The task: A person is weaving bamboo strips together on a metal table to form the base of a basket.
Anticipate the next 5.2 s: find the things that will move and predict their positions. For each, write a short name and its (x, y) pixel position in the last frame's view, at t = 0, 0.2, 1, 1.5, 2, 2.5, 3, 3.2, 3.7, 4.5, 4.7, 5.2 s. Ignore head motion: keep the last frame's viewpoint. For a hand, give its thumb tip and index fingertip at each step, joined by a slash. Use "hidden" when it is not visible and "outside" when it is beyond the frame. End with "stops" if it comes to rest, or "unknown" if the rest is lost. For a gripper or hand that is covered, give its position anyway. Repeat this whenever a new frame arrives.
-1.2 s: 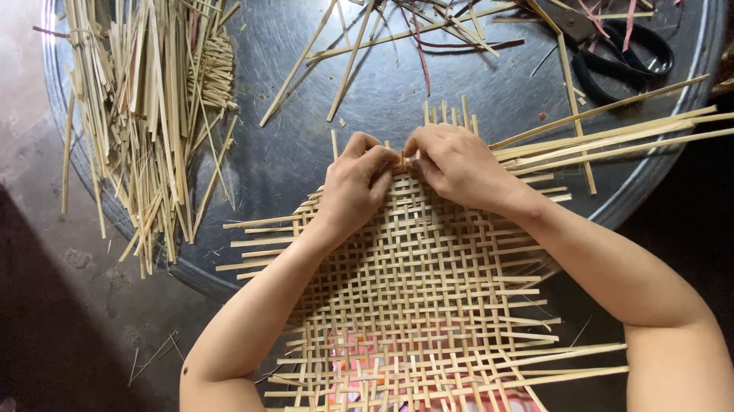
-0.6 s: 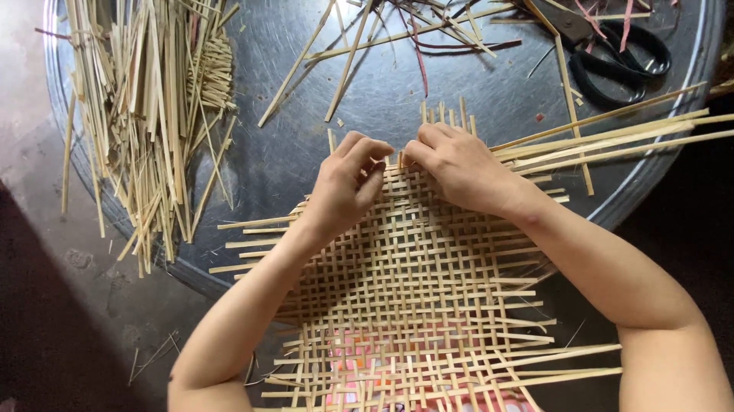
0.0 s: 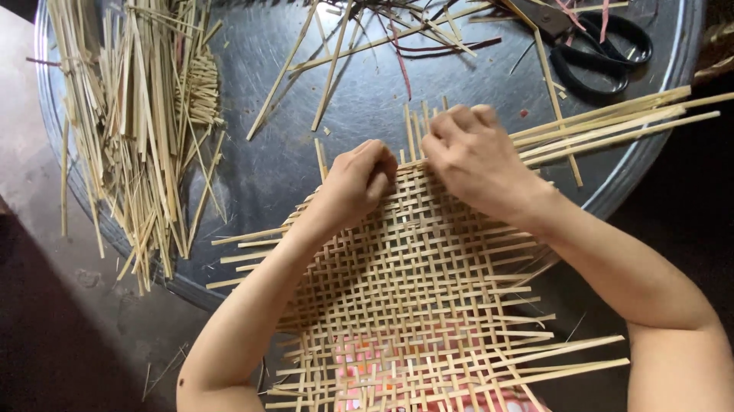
long bamboo weaving strip: (562, 124) (569, 112) (581, 112) (574, 145) (533, 73) (565, 81) (556, 109) (555, 110) (562, 117) (551, 128) (556, 127) (581, 111)
left hand: (383, 173)/(390, 171) (387, 174)/(395, 168) (394, 174)/(401, 163) (396, 174)/(401, 166) (398, 168)/(400, 161) (404, 172)/(401, 165) (405, 168)/(405, 163) (401, 164)/(403, 160) (399, 170)/(398, 168) (403, 163)/(410, 160) (394, 162)/(403, 158) (417, 169)/(421, 155)
right hand: (433, 148)/(432, 148) (449, 148)/(452, 147) (433, 176)/(417, 174) (417, 145)/(404, 142) (414, 164)/(415, 163) (418, 155)/(421, 156) (425, 160)/(421, 163) (430, 162)/(425, 167) (424, 159)/(420, 158) (419, 160)/(414, 150) (437, 153)/(406, 137) (468, 147)/(428, 137)

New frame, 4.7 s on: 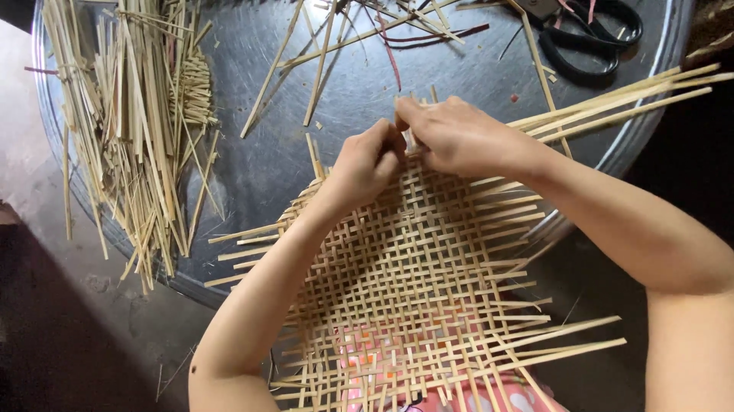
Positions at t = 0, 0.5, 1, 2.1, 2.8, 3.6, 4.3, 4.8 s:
long bamboo weaving strip: (550, 116) (575, 98) (565, 78) (466, 52) (548, 72) (552, 75) (552, 103) (553, 100)
left hand: (390, 156)/(399, 152) (413, 162)/(417, 149) (412, 159)/(410, 154) (409, 150)/(407, 147) (415, 155)/(411, 149) (413, 159)/(415, 153) (413, 161)/(411, 150) (416, 172)/(413, 163)
right hand: (433, 147)/(401, 131) (462, 139)/(423, 130) (470, 188)/(450, 167) (429, 132)/(430, 136) (426, 143)/(421, 148) (426, 127)/(427, 126) (433, 154)/(435, 147) (436, 153)/(427, 158)

